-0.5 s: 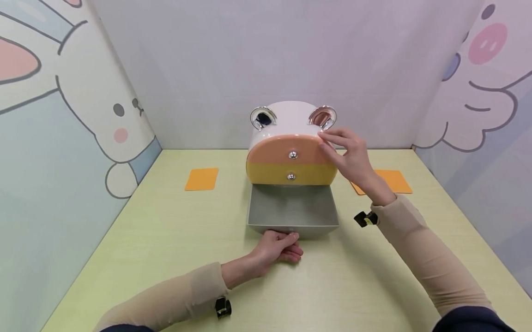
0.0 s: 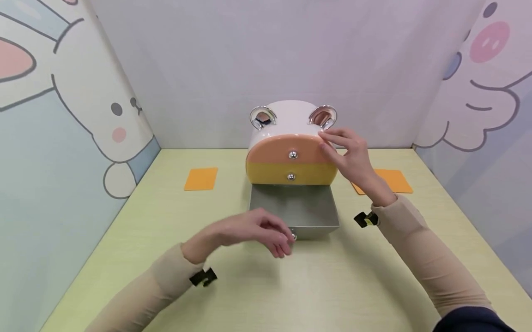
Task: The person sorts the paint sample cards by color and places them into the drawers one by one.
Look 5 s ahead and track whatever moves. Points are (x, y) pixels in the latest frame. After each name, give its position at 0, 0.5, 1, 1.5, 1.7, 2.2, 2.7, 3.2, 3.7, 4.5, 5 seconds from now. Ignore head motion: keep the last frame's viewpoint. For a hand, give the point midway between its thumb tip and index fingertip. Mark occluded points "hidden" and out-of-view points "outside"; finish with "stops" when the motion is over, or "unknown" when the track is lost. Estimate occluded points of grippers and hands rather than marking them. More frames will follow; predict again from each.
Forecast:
orange paint sample card: (201, 179) (201, 179) (202, 178) (204, 182) (204, 182) (205, 184) (206, 184) (208, 183) (212, 186) (233, 198) (257, 202)
left hand: (286, 246) (207, 175) (201, 180) (203, 182) (202, 181) (204, 182) (206, 183) (209, 180) (216, 184) (238, 200) (262, 207)

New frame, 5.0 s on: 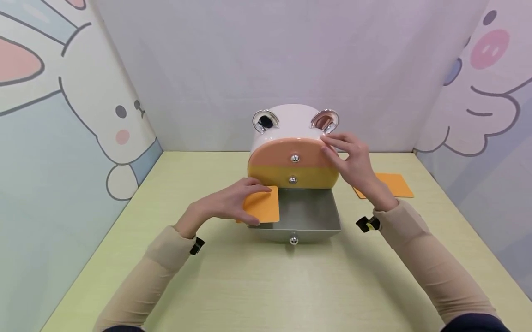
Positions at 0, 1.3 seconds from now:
orange paint sample card: (259, 205) (289, 215)
left hand: (264, 210) (269, 137)
right hand: (325, 144) (338, 139)

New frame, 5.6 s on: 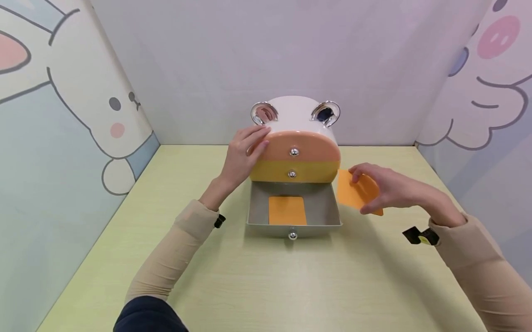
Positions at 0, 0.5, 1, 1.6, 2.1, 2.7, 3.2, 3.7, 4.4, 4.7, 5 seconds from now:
orange paint sample card: (359, 192) (336, 195) (315, 201) (296, 211) stops
orange paint sample card: (368, 178) (368, 178) (368, 178) (368, 178) (368, 178) (368, 179) (369, 177) (365, 174) (366, 179) (364, 186) (351, 193)
right hand: (360, 199) (339, 203) (318, 210) (333, 198) (374, 177) (370, 181) (374, 180) (370, 179) (371, 183) (369, 195) (358, 204)

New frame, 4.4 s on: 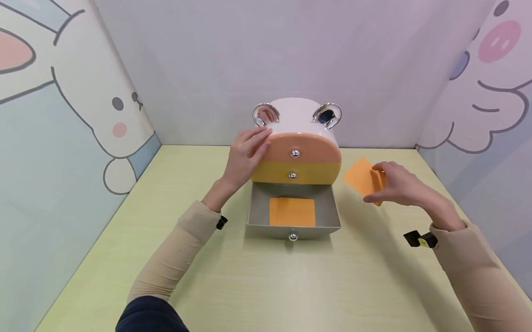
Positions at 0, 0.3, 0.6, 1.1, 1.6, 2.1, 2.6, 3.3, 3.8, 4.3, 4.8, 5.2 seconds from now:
orange paint sample card: (367, 181) (365, 188) (351, 195) (323, 200) (310, 204) (294, 211) stops
right hand: (372, 185) (370, 197) (358, 206) (331, 210) (316, 214) (306, 222) (288, 258) (287, 246) (287, 245) (289, 241) (289, 234) (290, 225)

